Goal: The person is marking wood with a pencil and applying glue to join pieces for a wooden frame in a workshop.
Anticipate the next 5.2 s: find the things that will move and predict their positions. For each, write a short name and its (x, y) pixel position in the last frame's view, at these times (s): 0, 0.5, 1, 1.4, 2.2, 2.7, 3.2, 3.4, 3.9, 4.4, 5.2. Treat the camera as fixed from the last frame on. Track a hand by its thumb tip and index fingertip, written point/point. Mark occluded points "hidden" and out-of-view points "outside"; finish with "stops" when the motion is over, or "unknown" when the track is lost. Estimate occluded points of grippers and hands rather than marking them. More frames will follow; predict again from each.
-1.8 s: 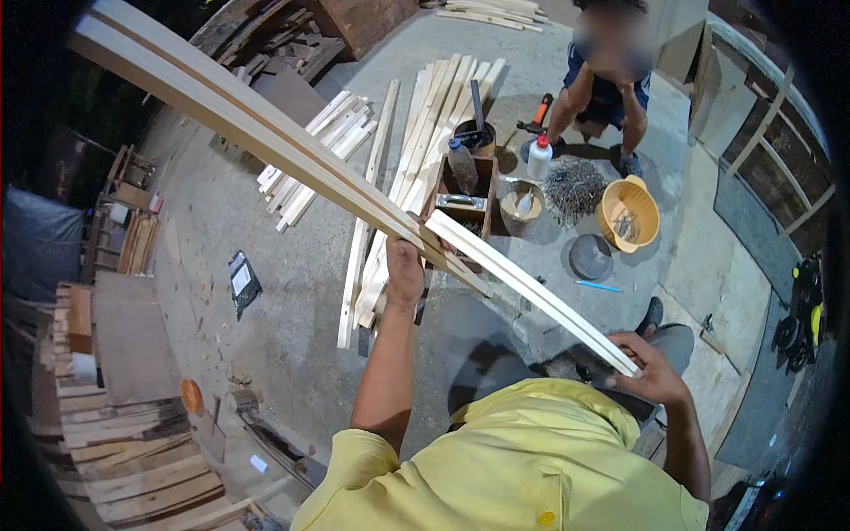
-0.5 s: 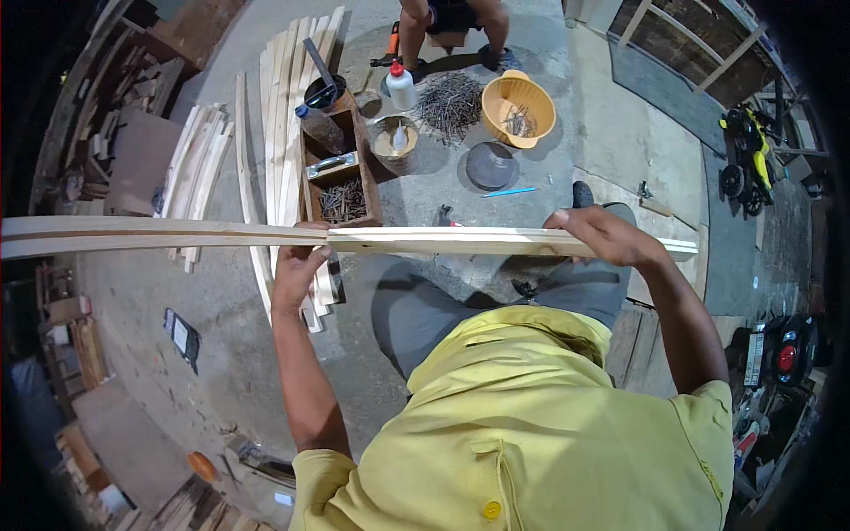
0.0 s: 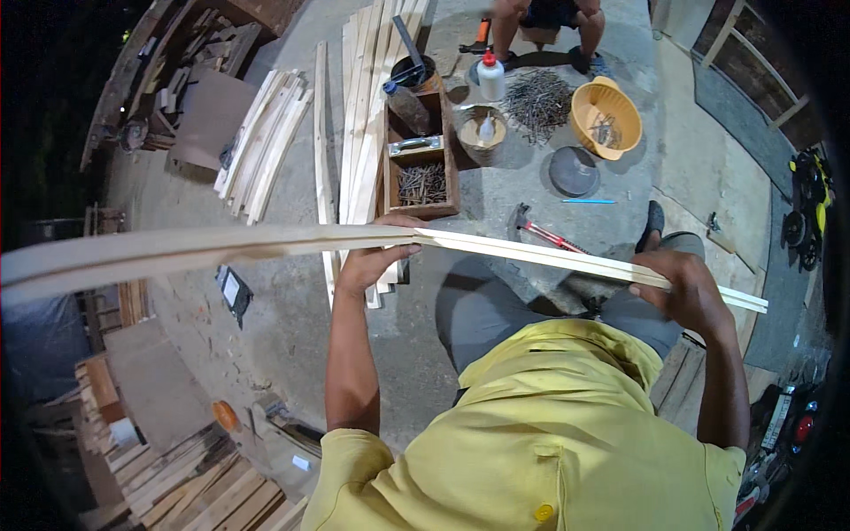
long grooved wooden strip: (252, 243) (248, 297) (250, 300) (251, 300) (253, 302) (253, 300) (253, 287) (252, 294) (261, 311) stops
short grooved wooden strip: (591, 264) (583, 270) (586, 266) (586, 263) (586, 266) (588, 268) (721, 220) (639, 223) (601, 250) (594, 252) (587, 253)
left hand: (419, 251)/(419, 228) (423, 262)/(423, 242) (426, 262)/(422, 241) (426, 264)/(422, 242) (432, 263)/(429, 241) (430, 260)/(428, 239) (436, 257)/(433, 237) (433, 260)/(429, 238) stops
right hand: (642, 295)/(641, 268) (644, 292)/(639, 269) (647, 287)/(644, 261) (648, 282)/(647, 258) (648, 289)/(647, 263) (646, 291)/(645, 265) (784, 203)/(774, 170) (706, 232)/(704, 195) (640, 251)/(636, 235) (633, 253)/(630, 241) (628, 254)/(626, 239)

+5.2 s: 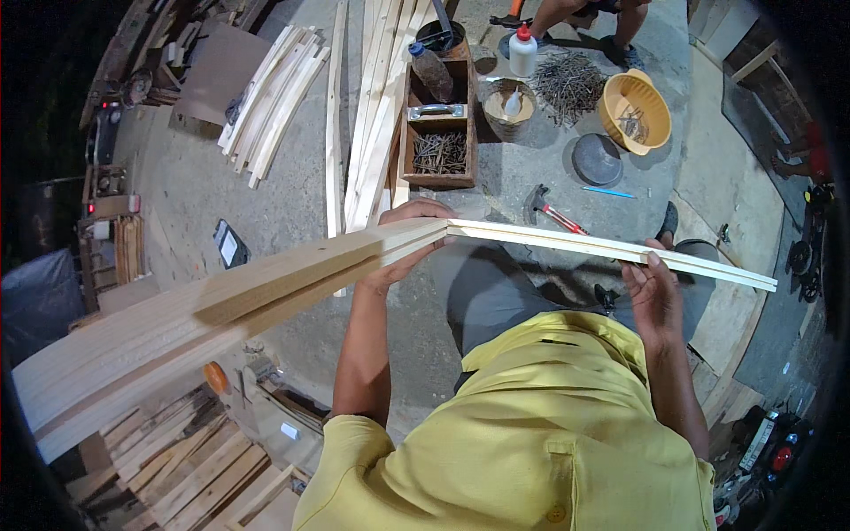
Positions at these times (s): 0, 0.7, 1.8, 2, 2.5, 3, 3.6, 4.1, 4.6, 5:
long grooved wooden strip: (259, 288) (261, 289) (270, 305) (269, 305) (268, 303) (270, 306) (267, 284) (262, 256) (261, 253) (268, 285)
short grooved wooden strip: (611, 248) (612, 251) (614, 251) (613, 251) (612, 249) (613, 249) (615, 245) (616, 240) (616, 238) (710, 211)
right hand: (653, 257)/(651, 240) (652, 261)/(652, 242) (652, 261)/(649, 245) (652, 260)/(648, 243) (653, 257)/(648, 242) (654, 258)/(650, 241) (654, 254)/(655, 236) (655, 248)/(647, 236) (653, 247)/(648, 233) (741, 222)/(744, 197)

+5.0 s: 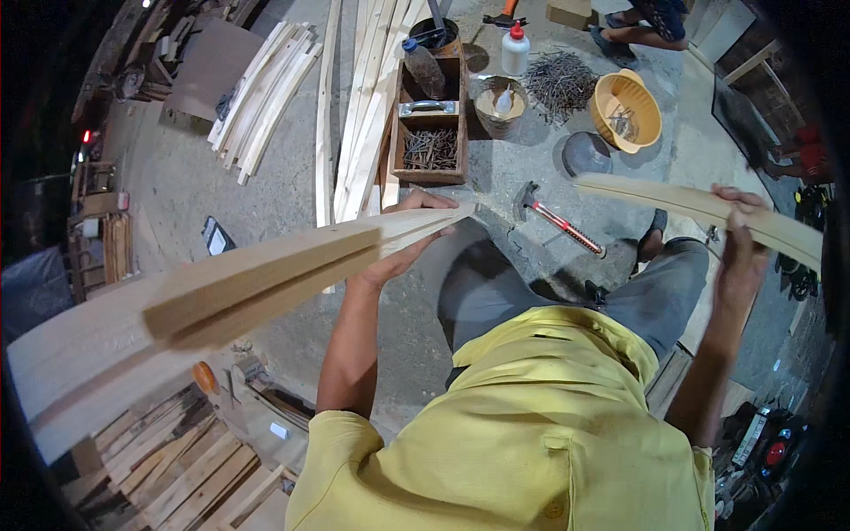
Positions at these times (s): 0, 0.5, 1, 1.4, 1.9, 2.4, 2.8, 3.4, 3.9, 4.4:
long grooved wooden strip: (259, 275) (258, 232) (259, 254) (258, 260) (256, 267) (256, 278) (257, 275) (257, 273) stops
short grooved wooden strip: (704, 206) (618, 245) (602, 255) (600, 248) (596, 243) (596, 238) stops
left hand: (447, 227)/(445, 210) (433, 222)/(429, 202) (435, 223)/(437, 205) (440, 227)/(440, 205) (442, 230)/(443, 207) stops
right hand: (735, 217)/(737, 192) (669, 290)/(658, 250) (646, 290)/(638, 256) (649, 283)/(638, 248) (645, 274)/(634, 242) (642, 270)/(632, 236) stops

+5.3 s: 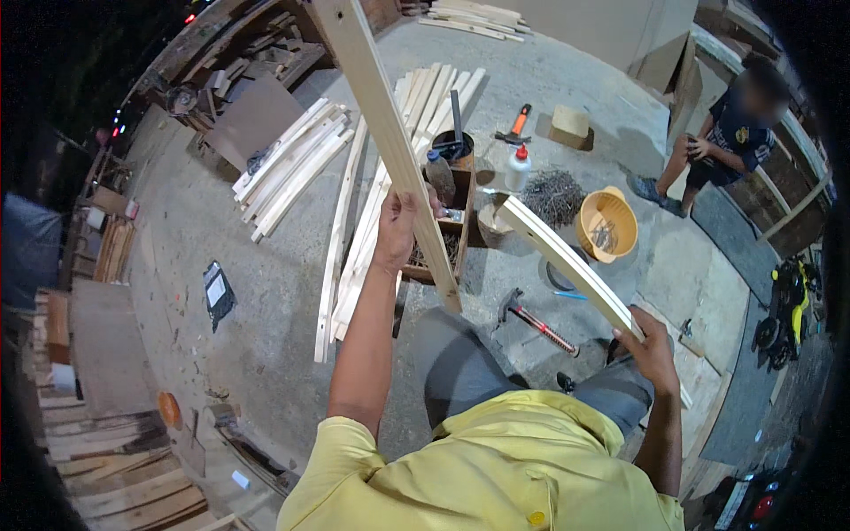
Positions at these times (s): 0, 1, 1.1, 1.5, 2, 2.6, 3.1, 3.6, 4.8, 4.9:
long grooved wooden strip: (393, 146) (464, 188) (472, 201) (478, 224) (457, 205) (541, 238) (551, 386) (523, 412) stops
short grooved wooden strip: (591, 285) (600, 294) (587, 310) (582, 328) stops
blue pencil: (571, 295) (571, 295) (571, 295) (571, 295) (580, 291) (684, 274) (679, 340) (512, 385) (521, 386) (521, 387)
left hand: (408, 190)/(428, 194) (427, 290)/(432, 306) (435, 301)/(438, 315) (447, 306)/(447, 319) (441, 306)/(447, 323) (483, 355)/(471, 334) (488, 418)/(499, 409) (487, 433)/(498, 427) (485, 435)/(502, 430) (486, 436)/(503, 432)
right hand: (619, 335)/(621, 318) (584, 296)/(588, 287) (572, 313)/(577, 306) (583, 298)/(592, 287) (586, 300)/(587, 298) (669, 293)/(669, 291) (695, 306)/(681, 301) (519, 409)/(523, 405) (526, 415)/(524, 412) (525, 415)/(525, 412)

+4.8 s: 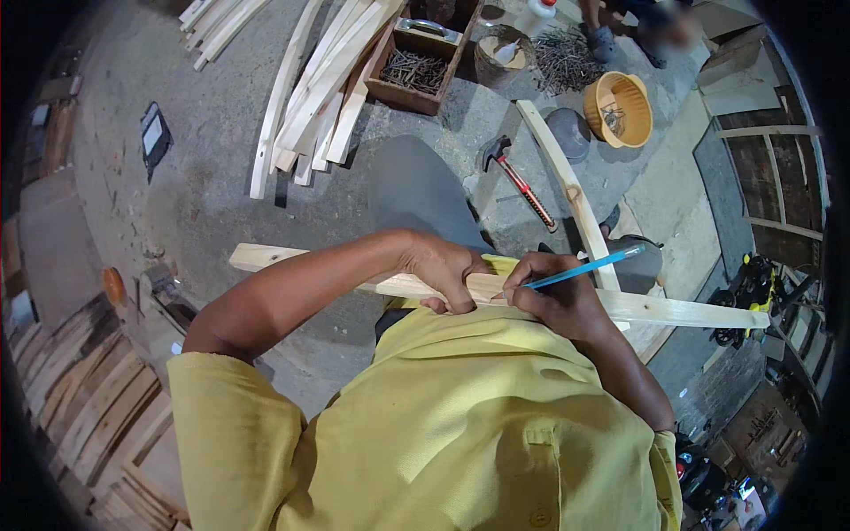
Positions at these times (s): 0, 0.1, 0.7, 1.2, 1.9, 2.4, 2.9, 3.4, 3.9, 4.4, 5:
long grooved wooden strip: (489, 291) (489, 291) (487, 290) (511, 269) (486, 89) (364, 40) (354, 80) (370, 55) stops
short grooved wooden strip: (578, 202) (578, 202) (578, 202) (578, 202) (569, 183) (569, 181) (563, 174) (564, 172) (595, 129) (550, 44) (533, 29)
blue pencil: (571, 273) (571, 276) (573, 278) (659, 264) (612, 249) (589, 232) (579, 239) (581, 229) (615, 202) (585, 101) (564, 71)
left hand: (456, 315)/(475, 310) (458, 316)/(476, 312) (460, 317)/(475, 308) (463, 298)/(469, 286) (368, 179)/(355, 168) (337, 159)/(325, 162) (332, 141)/(319, 137) (357, 150)/(343, 132) (395, 131)/(393, 123) (396, 147)/(385, 133) (389, 180)/(383, 171)
right hand: (514, 299)/(513, 294) (514, 300)/(513, 295) (513, 301)/(513, 297) (592, 248)/(587, 244) (605, 220)/(609, 213) (582, 220)/(592, 202) (576, 229)/(592, 214) (578, 231)/(591, 215) (610, 206)/(623, 191) (578, 119)/(592, 104) (555, 93)/(570, 82)

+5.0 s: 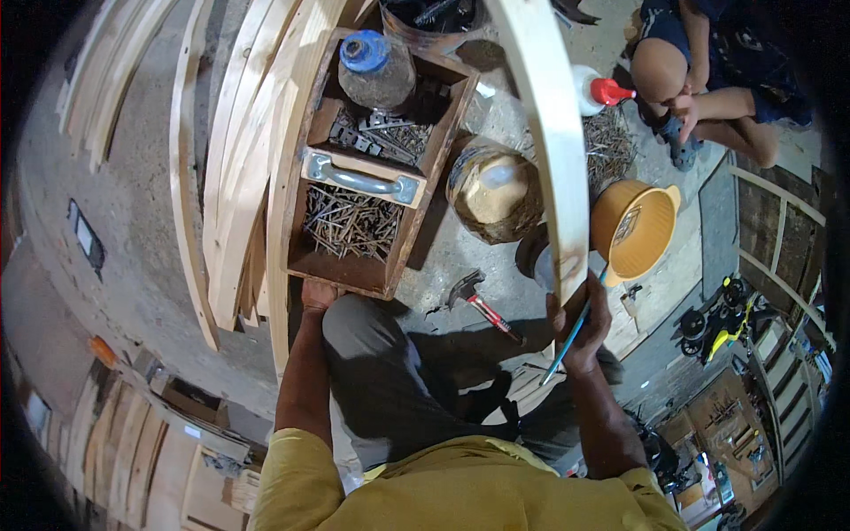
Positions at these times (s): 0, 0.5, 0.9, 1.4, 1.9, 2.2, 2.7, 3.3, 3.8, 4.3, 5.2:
short grooved wooden strip: (558, 139) (556, 155) (457, 274) (343, 340) (412, 408) (370, 412) (309, 349) (436, 415) (468, 415) (472, 383) outside
blue pencil: (574, 332) (564, 311) (490, 402) (445, 435) (521, 300) (525, 292) stops
white glue bottle with red cap: (591, 90) (591, 90) (591, 90) (591, 90) (591, 90) (591, 90) (572, 88) (632, 362) (625, 433) (645, 463) outside
left hand: (346, 280)/(337, 262) (332, 264)/(318, 245) (329, 269)/(323, 245) (254, 433)/(272, 392) (349, 486)/(406, 441) (288, 487)/(369, 446) (217, 382)/(303, 375) outside/(437, 501) outside/(510, 477) (464, 497)/(514, 432) outside
right hand: (555, 298)/(585, 269) (540, 247)/(578, 213) (474, 357)/(505, 343) (433, 392)/(450, 387) (528, 278)/(530, 261) (548, 225)/(557, 200) (547, 90)/(584, 68) (681, 460)/(687, 446) (603, 438)/(623, 437) (560, 423)/(568, 416) outside

